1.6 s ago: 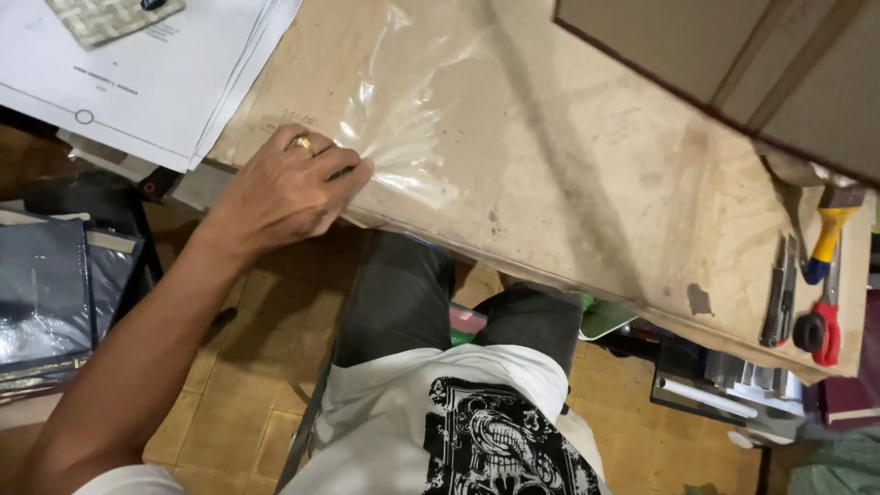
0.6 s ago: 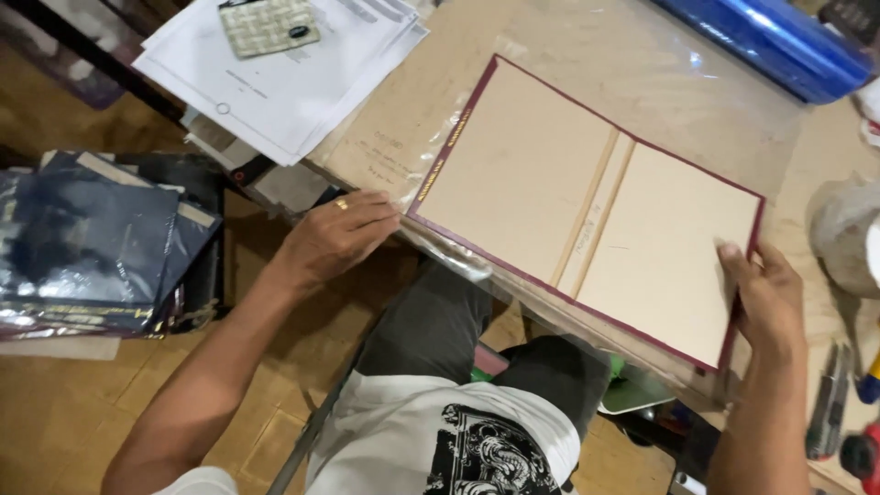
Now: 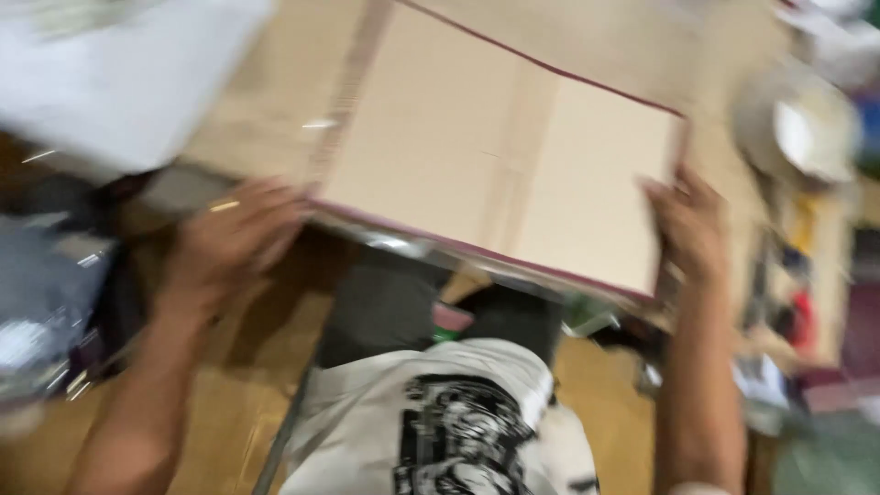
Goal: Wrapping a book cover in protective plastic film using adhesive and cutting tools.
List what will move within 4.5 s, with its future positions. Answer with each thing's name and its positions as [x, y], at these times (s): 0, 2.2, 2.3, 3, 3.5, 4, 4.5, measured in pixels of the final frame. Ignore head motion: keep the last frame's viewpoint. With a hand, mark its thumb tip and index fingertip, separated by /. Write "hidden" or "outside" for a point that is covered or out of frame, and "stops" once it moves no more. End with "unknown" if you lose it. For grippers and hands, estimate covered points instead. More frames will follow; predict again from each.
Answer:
maroon hardback book cover: [512, 157] [506, 173] [506, 177] [486, 165] [486, 162] [477, 161] [500, 164]
clear plastic film sheet: [509, 151] [515, 135] [513, 138] [493, 159] [502, 154] [498, 146] [513, 124]
left hand: [292, 219]/[299, 214] [299, 214]/[300, 197] [297, 216]/[299, 202] [307, 214]/[306, 223] [282, 198]/[282, 214] [269, 197]/[271, 211] [293, 207]/[297, 218]
right hand: [643, 183]/[656, 161] [613, 307]/[621, 292] unknown

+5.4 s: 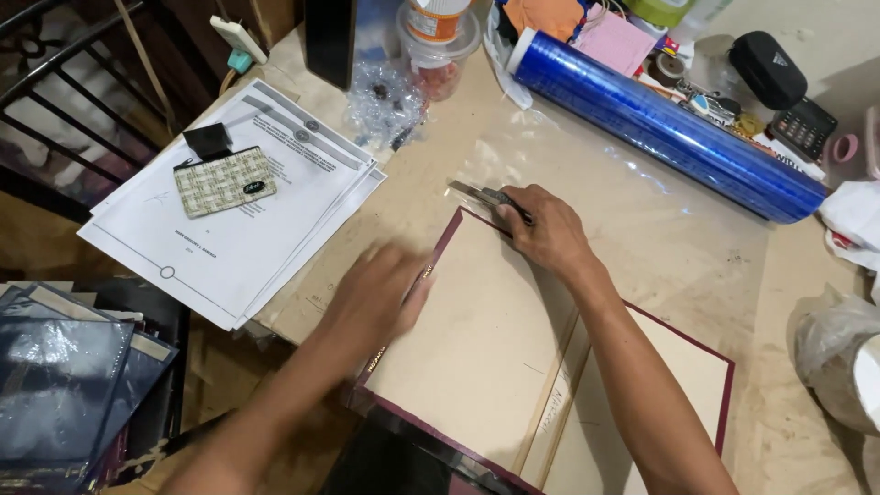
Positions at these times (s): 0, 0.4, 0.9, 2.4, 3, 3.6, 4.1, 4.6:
blue roll of plastic film: [667, 127] [667, 127] [667, 127] [667, 127] [667, 127] [667, 127] [667, 127] [638, 128]
grey utility knife: [495, 201] [486, 198] [512, 213] [756, 345] [810, 374] outside outside outside
left hand: [430, 276]/[431, 262] [447, 212]/[450, 197] [453, 212]/[449, 197] [456, 205]/[452, 190] [444, 203]/[446, 193] [397, 268]/[394, 246] [619, 229]/[652, 174] [680, 132]/[654, 105]
right hand: [506, 209]/[499, 192] [497, 211]/[493, 196] [532, 227]/[525, 212] [784, 359]/[769, 342] [845, 394]/[838, 370] outside outside outside

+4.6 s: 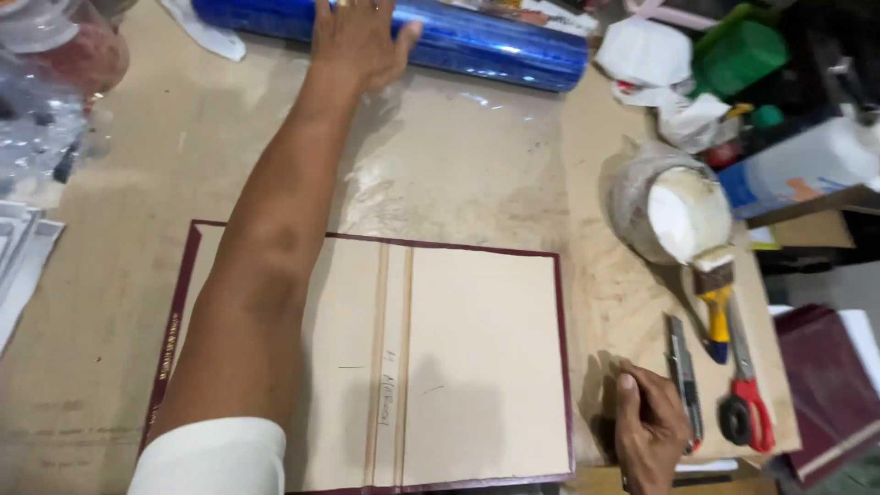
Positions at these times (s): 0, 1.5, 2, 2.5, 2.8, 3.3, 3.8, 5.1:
maroon hardback book cover: [382, 360] [382, 360] [382, 360] [382, 360] [382, 360] [384, 352] [393, 383] [396, 395]
clear plastic film sheet: [380, 360] [380, 360] [380, 360] [380, 360] [380, 360] [379, 360] [387, 391] [390, 402]
blue roll of plastic film: [392, 30] hidden hidden hidden hidden [397, 153] stops
right hand: [629, 378]/[626, 365] [619, 365]/[615, 354] [623, 381]/[619, 370] [620, 363]/[616, 367] [638, 395]/[628, 383] [579, 444]/[561, 444] [578, 448]/[575, 447] [587, 454]/[585, 427]

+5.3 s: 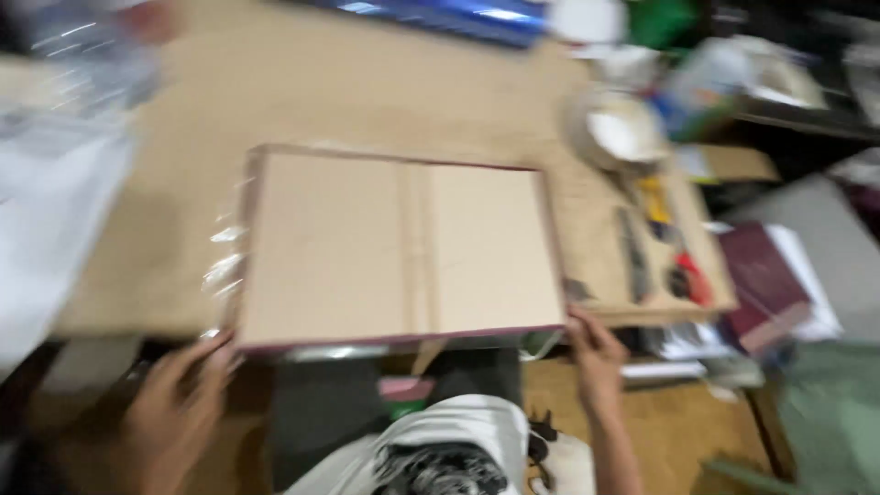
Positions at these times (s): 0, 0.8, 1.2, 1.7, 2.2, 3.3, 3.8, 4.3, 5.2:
clear plastic film sheet: [406, 252] [402, 253] [399, 251] [401, 252] [397, 249] [408, 256] [401, 271] [398, 273] [395, 264]
red and black scissors: [683, 268] [683, 268] [683, 268] [683, 268] [683, 268] [597, 376] [379, 436] [326, 443] [502, 399]
left hand: [222, 359]/[224, 340] [220, 344]/[214, 338] [207, 345]/[202, 342] [213, 346]/[206, 335] [202, 343]/[172, 335] [228, 344]/[232, 343] [225, 362]/[240, 362] [228, 375]/[240, 378] [222, 387]/[247, 410]
right hand: [569, 321]/[569, 309] [567, 316]/[560, 308] [572, 318]/[562, 316] [570, 323]/[569, 317] [617, 316]/[616, 311] [605, 379]/[591, 382] [395, 459]/[398, 473] [340, 471]/[342, 476] [518, 449]/[499, 398]

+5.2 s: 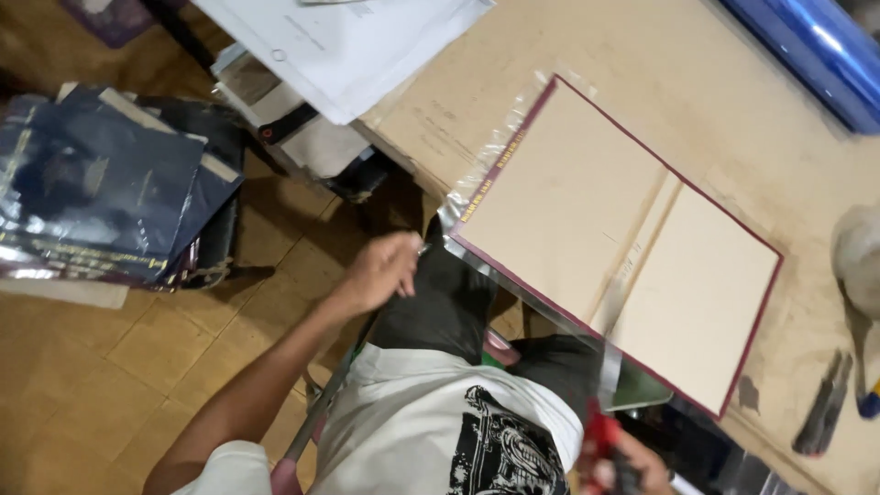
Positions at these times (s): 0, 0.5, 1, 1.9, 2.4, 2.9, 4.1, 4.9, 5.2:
red and black scissors: [602, 424] outside outside outside [683, 491] [669, 470] [639, 456] [875, 486] [866, 445]
left hand: [417, 242]/[417, 271] [537, 334]/[525, 349] [599, 382]/[610, 387] [684, 389]/[655, 405] [684, 408]/[643, 418] [690, 412]/[651, 423] [722, 445]/[693, 439] [598, 395]/[595, 413] [557, 363]/[524, 385]
right hand: [594, 473]/[597, 420] outside outside outside outside/[614, 492] [647, 482]/[605, 462] [605, 459]/[586, 464] outside [843, 457]/[853, 462]

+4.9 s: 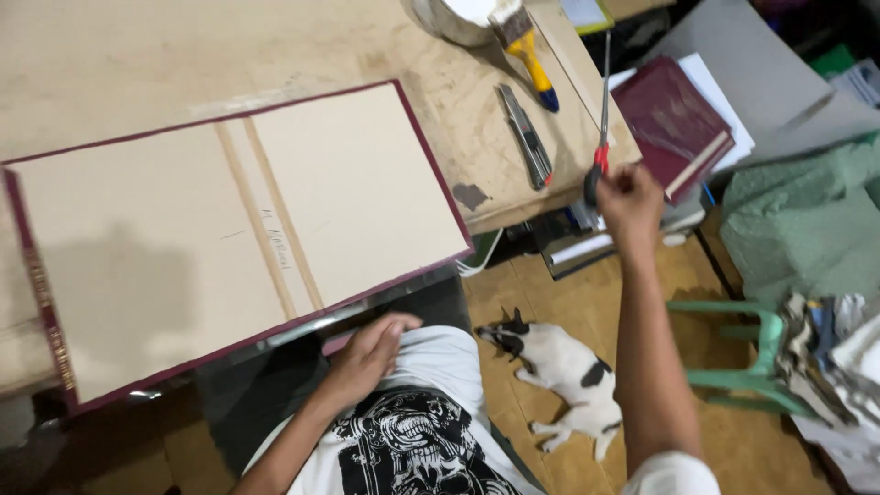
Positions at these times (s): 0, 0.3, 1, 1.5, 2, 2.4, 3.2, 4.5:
red and black scissors: [602, 154] [579, 131] [573, 136] stops
left hand: [396, 325]/[417, 331] [330, 355]/[334, 394] [334, 330]/[382, 296] [404, 377]/[392, 321] [385, 356]/[392, 366] [368, 368]/[388, 370] [382, 436]/[381, 430] outside
right hand: [599, 184]/[606, 182] [583, 150]/[589, 148] [366, 392]/[351, 354] [407, 341]/[398, 332] [425, 346]/[420, 312] [384, 377]/[364, 360] [391, 432]/[372, 419] unknown

